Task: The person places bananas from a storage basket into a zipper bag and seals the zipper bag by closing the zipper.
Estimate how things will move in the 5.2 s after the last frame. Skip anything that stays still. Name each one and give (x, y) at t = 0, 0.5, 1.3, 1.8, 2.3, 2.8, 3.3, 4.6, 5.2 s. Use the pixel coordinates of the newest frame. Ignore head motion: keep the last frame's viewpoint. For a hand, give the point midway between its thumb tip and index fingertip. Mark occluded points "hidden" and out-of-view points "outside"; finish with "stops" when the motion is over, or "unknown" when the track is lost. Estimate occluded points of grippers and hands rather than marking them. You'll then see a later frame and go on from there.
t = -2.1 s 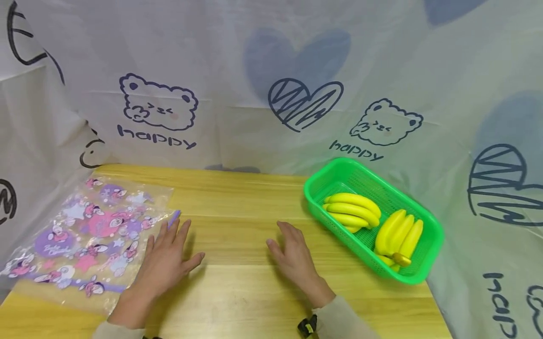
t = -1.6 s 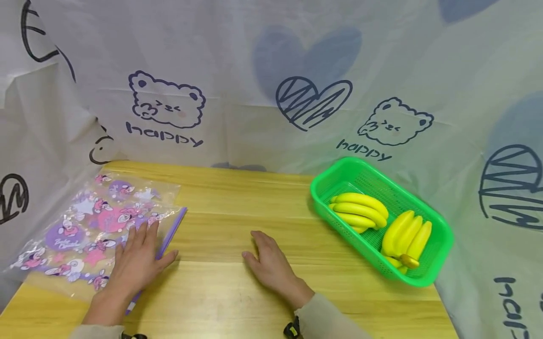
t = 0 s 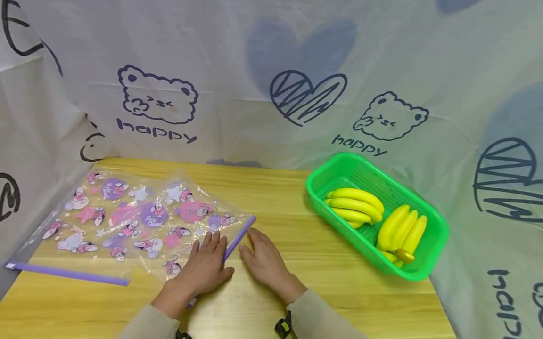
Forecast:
clear cartoon-print zipper bag with purple seal: (185, 234) (201, 228) (201, 227) (211, 223) (235, 223) (240, 231) (247, 245) (243, 243) (245, 240)
left hand: (229, 248) (243, 246) (233, 246) (238, 231) (227, 209) (229, 215) (207, 230) (211, 215) (229, 219)
right hand: (245, 232) (257, 229) (259, 229) (258, 226) (271, 208) (274, 201) (294, 207) (292, 210) (286, 211)

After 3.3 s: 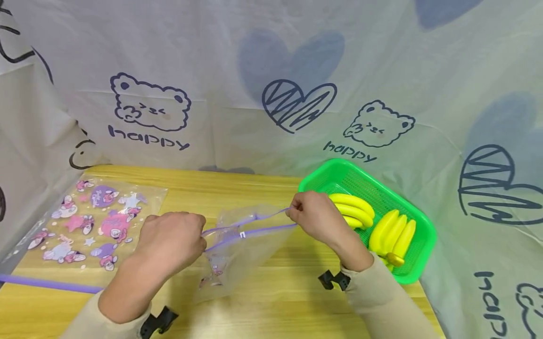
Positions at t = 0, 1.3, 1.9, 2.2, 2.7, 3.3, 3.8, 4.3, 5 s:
clear cartoon-print zipper bag with purple seal: (238, 250) (234, 247) (235, 245) (235, 244) (229, 244) (230, 249) (227, 248) (222, 247) (219, 250)
left hand: (199, 236) (203, 221) (222, 224) stops
right hand: (286, 212) (284, 215) (278, 216) (277, 215) (273, 219) (273, 223) (275, 225) (267, 224) (297, 208)

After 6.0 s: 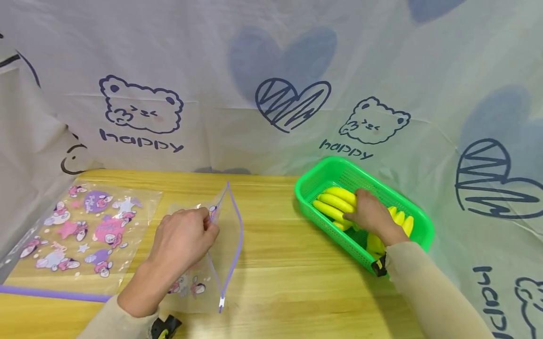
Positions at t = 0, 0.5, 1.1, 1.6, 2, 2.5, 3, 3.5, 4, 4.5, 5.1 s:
clear cartoon-print zipper bag with purple seal: (204, 252) (204, 253) (203, 251) (203, 252) (202, 253) (202, 252) (204, 249) (202, 248) (207, 242) (224, 246) (237, 254)
bunch of yellow bananas: (339, 205) (340, 206) (338, 208) (339, 208) (339, 210) (345, 190) (280, 205) (258, 235) (262, 238) (271, 226) (282, 229)
left hand: (209, 227) (207, 226) (208, 224) (209, 224) (209, 225) (208, 224) (212, 222) (216, 220) (231, 225) (242, 235) (249, 239)
right hand: (344, 202) (343, 202) (338, 200) (337, 201) (338, 201) (341, 192) (289, 211) (269, 240) (268, 238) (269, 215) (277, 212)

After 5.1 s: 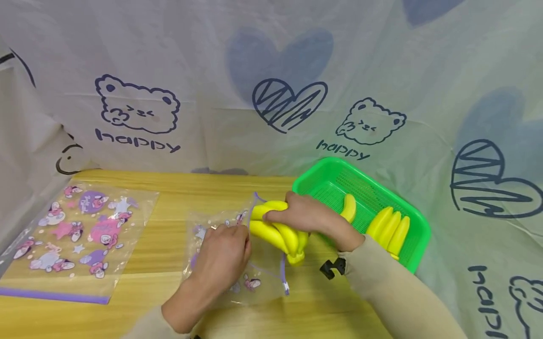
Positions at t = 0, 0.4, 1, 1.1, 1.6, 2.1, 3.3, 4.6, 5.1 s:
clear cartoon-print zipper bag with purple seal: (233, 254) (225, 243) (227, 248) (224, 248) (211, 251) (243, 255) (239, 250) (239, 226) (236, 227)
bunch of yellow bananas: (278, 228) (270, 224) (266, 233) (265, 233) (256, 242) (251, 247) (241, 248) (235, 236) (239, 239)
left hand: (246, 239) (247, 239) (244, 234) (244, 233) (246, 227) (241, 227) (224, 225) (204, 196) (211, 190)
right hand: (273, 212) (269, 210) (265, 220) (264, 218) (253, 229) (251, 240) (283, 254) (275, 209) (267, 212)

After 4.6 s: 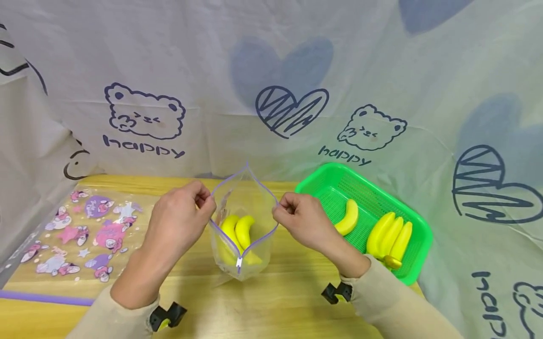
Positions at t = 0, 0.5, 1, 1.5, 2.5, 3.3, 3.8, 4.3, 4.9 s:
clear cartoon-print zipper bag with purple seal: (243, 230) (239, 231) (239, 232) (238, 237) (241, 241) (247, 232) (248, 231) (242, 225) (245, 235)
bunch of yellow bananas: (238, 239) (243, 242) (242, 242) (241, 250) (240, 251) (253, 247) (255, 245) (243, 233) (245, 245)
left hand: (209, 199) (215, 194) (223, 197) (227, 198) (238, 202) (202, 211) (193, 223) (177, 202) (179, 210)
right hand: (278, 213) (271, 216) (266, 214) (262, 218) (273, 183) (293, 188) (296, 189) (301, 196) (304, 199)

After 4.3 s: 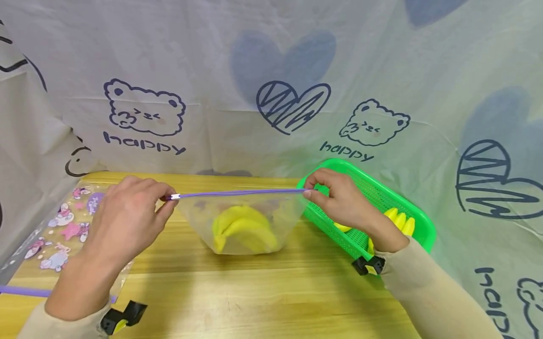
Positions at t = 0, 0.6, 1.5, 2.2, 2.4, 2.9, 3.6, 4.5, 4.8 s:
clear cartoon-print zipper bag with purple seal: (243, 221) (245, 232) (247, 232) (247, 231) (248, 231) (248, 232) (251, 235) stops
bunch of yellow bananas: (243, 230) (245, 241) (248, 239) (248, 241) (250, 242) (250, 244) (250, 252) stops
left hand: (177, 198) (180, 207) (181, 208) (181, 207) (183, 207) (190, 208) (201, 210) (205, 210) (207, 211)
right hand: (302, 193) (305, 195) (306, 197) (297, 199) (285, 197) (254, 195) (205, 210) (217, 211) (219, 211)

